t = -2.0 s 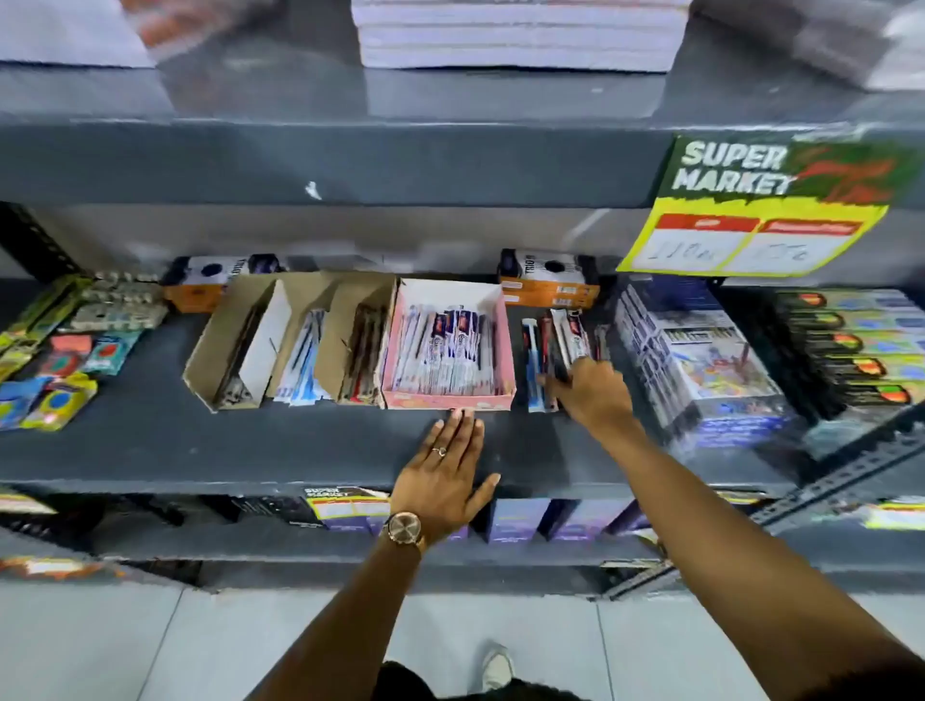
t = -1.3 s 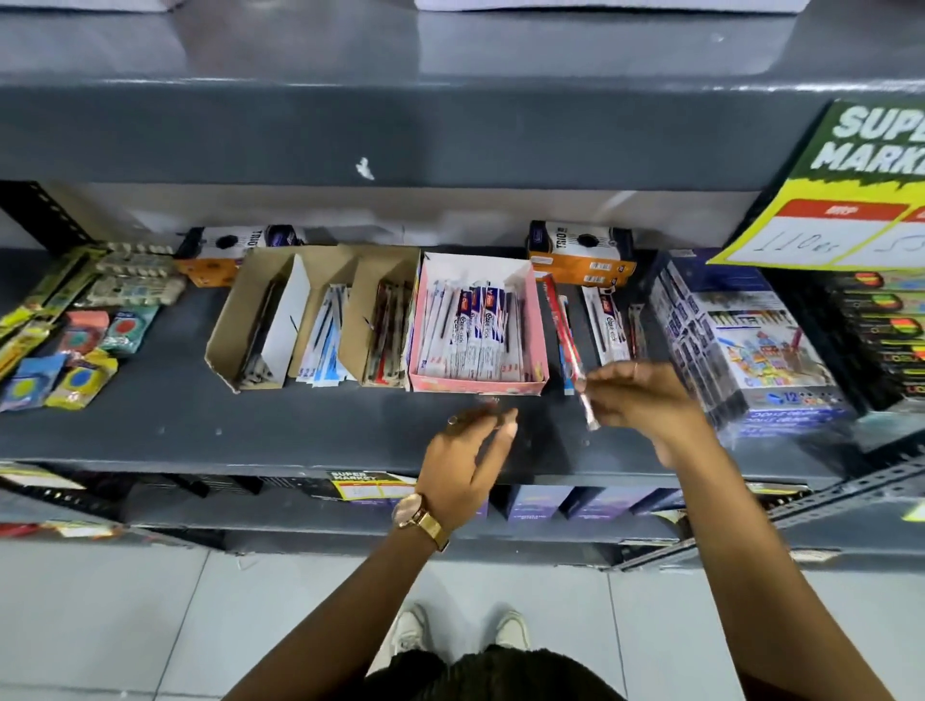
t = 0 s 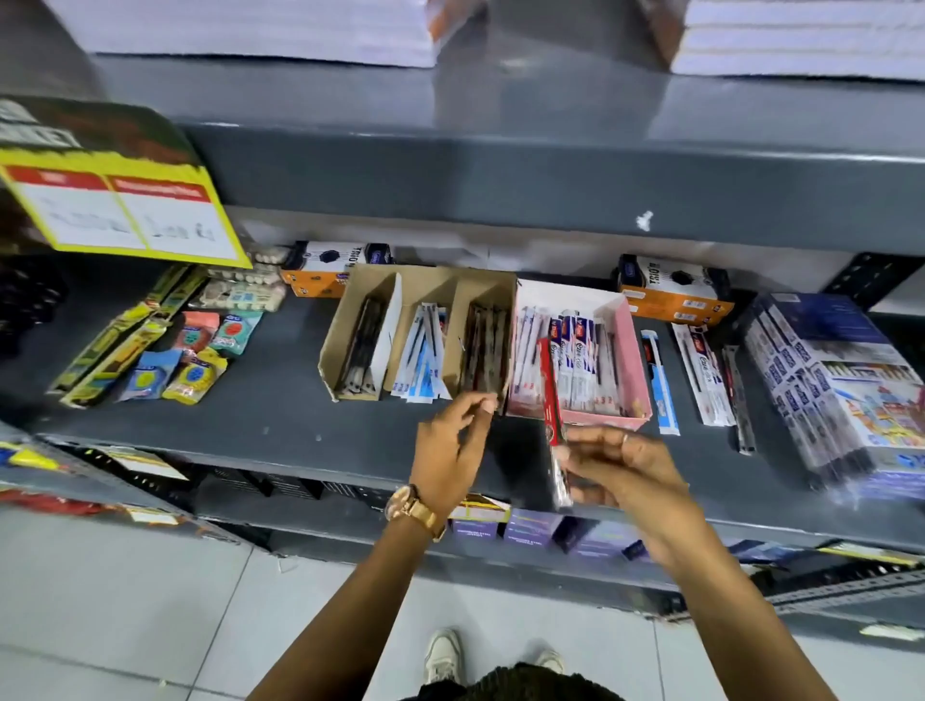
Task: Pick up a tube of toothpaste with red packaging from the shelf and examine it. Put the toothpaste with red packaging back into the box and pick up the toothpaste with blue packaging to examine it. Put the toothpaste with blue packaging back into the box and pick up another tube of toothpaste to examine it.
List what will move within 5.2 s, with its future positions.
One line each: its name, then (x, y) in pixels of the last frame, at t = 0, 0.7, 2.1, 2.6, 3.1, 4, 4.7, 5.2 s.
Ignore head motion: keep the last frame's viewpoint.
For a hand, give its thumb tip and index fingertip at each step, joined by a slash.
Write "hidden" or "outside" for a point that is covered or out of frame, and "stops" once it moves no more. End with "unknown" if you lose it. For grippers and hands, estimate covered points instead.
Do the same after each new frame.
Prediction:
light blue toothpaste-like packet: (659, 382) (659, 382) (662, 382) (645, 438) (575, 473) (422, 373) hidden hidden
left hand: (485, 403)/(496, 396) (462, 453)/(463, 430) (615, 487)/(624, 447) (622, 387)/(625, 387) (562, 407)/(561, 391) (405, 436)/(403, 431) (536, 471)/(534, 462) (638, 481)/(638, 463)
right hand: (559, 463)/(557, 441) (473, 358)/(477, 329) (677, 395)/(691, 381) (642, 471)/(649, 458) (582, 506)/(576, 494) (402, 344)/(407, 313) (542, 319)/(548, 306) (702, 396)/(699, 378)

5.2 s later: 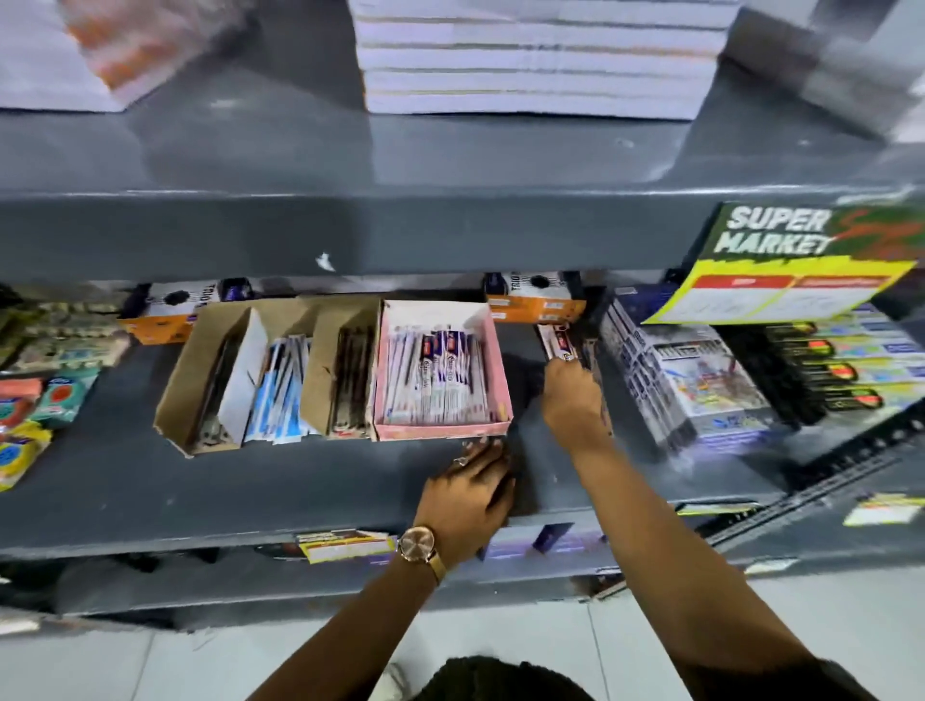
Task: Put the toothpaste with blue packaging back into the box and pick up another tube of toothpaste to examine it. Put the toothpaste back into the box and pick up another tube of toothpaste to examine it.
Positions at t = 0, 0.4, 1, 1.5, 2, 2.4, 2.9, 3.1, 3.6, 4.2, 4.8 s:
white and navy toothpaste-like packet: (551, 345) (529, 396) (488, 490) (461, 478) (431, 370) hidden hidden hidden hidden hidden hidden
white and navy toothpaste-like packet: (567, 345) (567, 345) (567, 345) (567, 345) (567, 345) (561, 363) (556, 383) (542, 375) (472, 500) (462, 521) (450, 358)
left hand: (508, 484)/(508, 466) (507, 487)/(507, 461) (458, 407)/(476, 416) (406, 404)/(435, 412) (432, 474)/(435, 462) (470, 494)/(471, 467) (504, 490)/(507, 466) (497, 472)/(502, 467) (456, 406)/(462, 410) (445, 427)/(450, 430) (449, 493)/(455, 477)
right hand: (560, 391)/(558, 374) (550, 388)/(556, 368) (496, 510)/(487, 490) (472, 495)/(463, 476) (434, 380)/(440, 353) (531, 357)/(537, 350) (576, 386)/(585, 362) (546, 384)/(555, 371) (479, 512)/(477, 487) (470, 532)/(466, 510) (453, 366)/(458, 341)

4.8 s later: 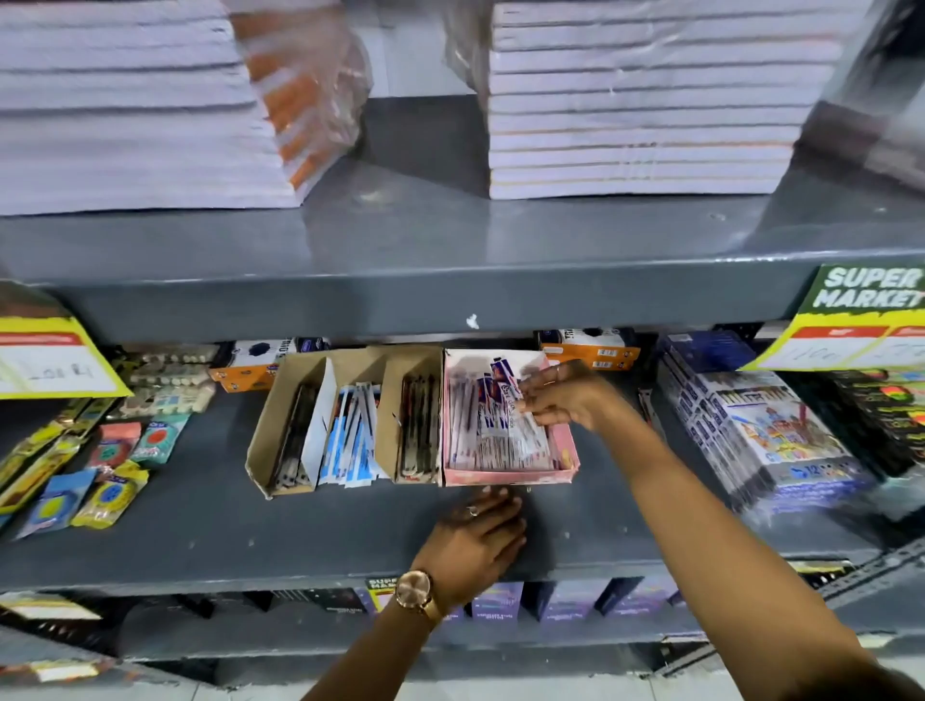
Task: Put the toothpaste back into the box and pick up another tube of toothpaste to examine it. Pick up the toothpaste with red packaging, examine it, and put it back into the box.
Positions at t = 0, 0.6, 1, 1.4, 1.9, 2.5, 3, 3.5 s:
red toothpaste-like packet: (650, 413) (666, 431) (672, 438) (673, 433) (606, 549) (556, 609) (417, 593) (227, 453)
left hand: (517, 541)/(523, 525) (534, 541)/(540, 527) (576, 535)/(577, 509) (591, 520)/(587, 521) (535, 434)/(536, 442) (502, 480)/(503, 482) (430, 465)/(443, 470) (373, 501)/(379, 523)
right hand: (519, 412)/(521, 388) (563, 403)/(578, 401) (671, 450)/(695, 431) (652, 443)/(655, 440) (571, 552)/(567, 536) (548, 595)/(543, 578) (500, 583)/(494, 565) (418, 459)/(424, 435)

